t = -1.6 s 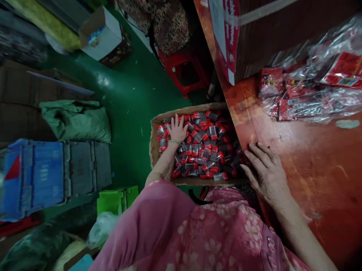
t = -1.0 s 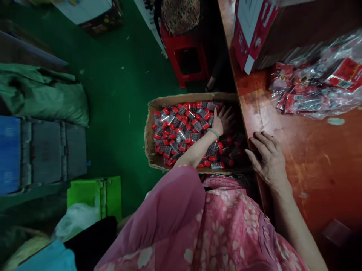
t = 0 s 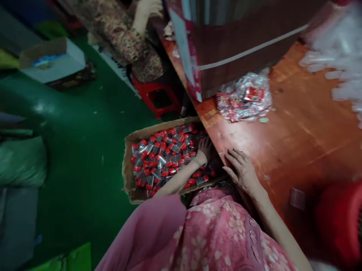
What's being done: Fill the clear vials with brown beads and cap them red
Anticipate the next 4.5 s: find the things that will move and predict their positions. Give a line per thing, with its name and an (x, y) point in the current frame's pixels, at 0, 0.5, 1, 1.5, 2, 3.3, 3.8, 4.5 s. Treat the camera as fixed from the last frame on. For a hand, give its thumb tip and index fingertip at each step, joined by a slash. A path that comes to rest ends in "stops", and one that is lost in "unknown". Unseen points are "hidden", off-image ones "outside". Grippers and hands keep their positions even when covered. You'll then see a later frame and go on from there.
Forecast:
clear plastic vial: (298, 199) (298, 199) (298, 199) (315, 193) (342, 185) outside outside outside
right hand: (224, 167)/(223, 155) (224, 168)/(225, 158) outside (350, 226)/outside outside outside outside/(350, 246) outside

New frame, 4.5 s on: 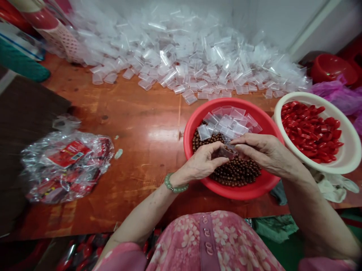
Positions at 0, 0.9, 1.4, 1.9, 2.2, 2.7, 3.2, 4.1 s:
clear plastic vial: (224, 153) (223, 154) (219, 153) (223, 150) (219, 144) (222, 147) (218, 148) (219, 147)
red vial cap: hidden hidden hidden hidden (240, 140) (241, 150) (230, 149) (233, 150)
left hand: (230, 160)/(232, 156) (236, 159)/(232, 158) (232, 157)/(229, 152) (230, 152)/(231, 147) (226, 149)/(226, 144) (230, 152)/(230, 146) (231, 152)/(226, 148) (227, 150)/(228, 143)
right hand: (235, 147)/(228, 149) (235, 148)/(230, 149) (248, 148)/(244, 149) (248, 144)/(241, 141) (249, 142)/(242, 142) (241, 157)/(237, 158) (227, 154)/(227, 160) (238, 147)/(229, 143)

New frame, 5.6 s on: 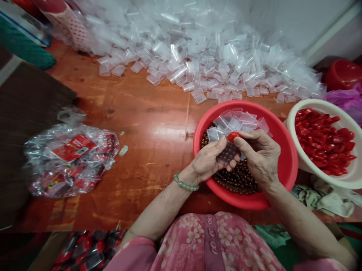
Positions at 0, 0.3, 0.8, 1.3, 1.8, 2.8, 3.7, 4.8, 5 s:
clear plastic vial: (228, 153) (229, 155) (227, 154) (232, 156) (231, 158) (227, 153) (136, 157) (124, 156) (124, 156)
red vial cap: (233, 137) (236, 141) (232, 141) (236, 143) (235, 144) (229, 141) (140, 148) (127, 147) (127, 147)
clear plastic vial: (245, 152) (245, 152) (245, 152) (245, 152) (245, 152) (245, 152) (245, 152) (245, 152) (237, 152)
left hand: (230, 134)/(238, 154) (233, 138)/(238, 157) (229, 134)/(235, 154) (235, 139)/(244, 153) (234, 141)/(242, 158) (248, 158)/(243, 151) (150, 150)/(143, 142) (228, 152)/(234, 149) (223, 154)/(228, 154)
right hand: (235, 138)/(239, 137) (237, 144)/(238, 142) (217, 165)/(230, 134) (238, 147)/(238, 142) (235, 153)/(237, 144) (226, 161)/(232, 134) (260, 147)/(255, 143) (260, 155)/(262, 150) (249, 164)/(249, 158)

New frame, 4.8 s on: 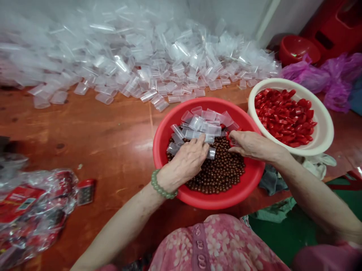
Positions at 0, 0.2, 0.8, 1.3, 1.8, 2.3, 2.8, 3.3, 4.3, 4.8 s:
clear plastic vial: (210, 154) (203, 154) (223, 158) (223, 158) (223, 158) (223, 158) (223, 158) (223, 158) (223, 158) hidden
left hand: (196, 156)/(204, 150) (192, 159)/(197, 157) (212, 158)/(219, 148) (204, 147)/(209, 139) (200, 145)/(206, 138) (198, 150)/(203, 143) (198, 149)/(201, 143) (197, 148)/(202, 141) (195, 152)/(198, 147) (194, 154)/(195, 151)
right hand: (231, 149)/(232, 143) (224, 161)/(223, 153) (220, 125)/(223, 122) (223, 118)/(218, 120) (218, 126)/(216, 122) (220, 138)/(214, 138) (218, 130)/(213, 127) (219, 134)/(211, 127) (220, 144)/(219, 142) (218, 147)/(210, 145)

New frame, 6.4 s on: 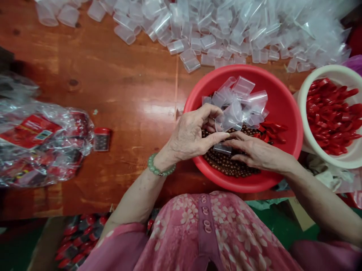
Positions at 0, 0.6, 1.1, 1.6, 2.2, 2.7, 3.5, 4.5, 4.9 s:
clear plastic vial: (223, 149) (219, 149) (219, 147) (237, 142) hidden hidden (235, 144) (240, 138) (241, 143)
empty clear plastic vial: (221, 123) (220, 121) (218, 119) (219, 118) (218, 118) (219, 119) (223, 112) (222, 142) (224, 144)
left hand: (231, 136)/(223, 120) (229, 136)/(222, 118) (228, 133)/(220, 115) (228, 132)/(219, 114) (228, 134)/(220, 115) (228, 133)/(220, 116) (232, 135)/(226, 115) (247, 146)/(244, 136) (252, 154)/(246, 149)
right hand: (232, 156)/(220, 147) (218, 152)/(213, 139) (217, 150)/(208, 144) (238, 136)/(241, 137) (233, 146)/(225, 146) (229, 157)/(221, 151) (230, 158)/(222, 144) (246, 144)/(245, 137) (247, 155)/(249, 147)

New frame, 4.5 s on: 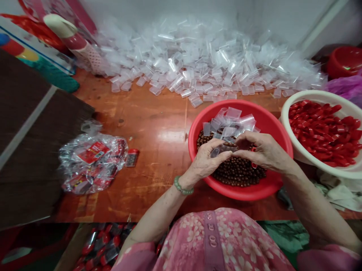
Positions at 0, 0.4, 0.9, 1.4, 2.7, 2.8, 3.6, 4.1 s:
red vial cap: hidden hidden hidden hidden (227, 142) (226, 140) (229, 133) (229, 135)
empty clear plastic vial: (215, 152) (216, 153) (211, 146) (214, 150) (214, 151) (214, 151) (210, 142) (214, 144)
left hand: (234, 153)/(233, 147) (236, 158)/(234, 156) (232, 149)/(230, 143) (235, 150)/(234, 146) (228, 151)/(229, 151) (227, 150)/(227, 150) (223, 140)/(225, 146) (229, 144)/(232, 146)
right hand: (233, 152)/(233, 147) (233, 159)/(235, 154) (239, 135)/(236, 119) (251, 152)/(255, 147) (230, 152)/(223, 143) (226, 155)/(223, 140) (223, 159)/(225, 127) (221, 153)/(225, 133)

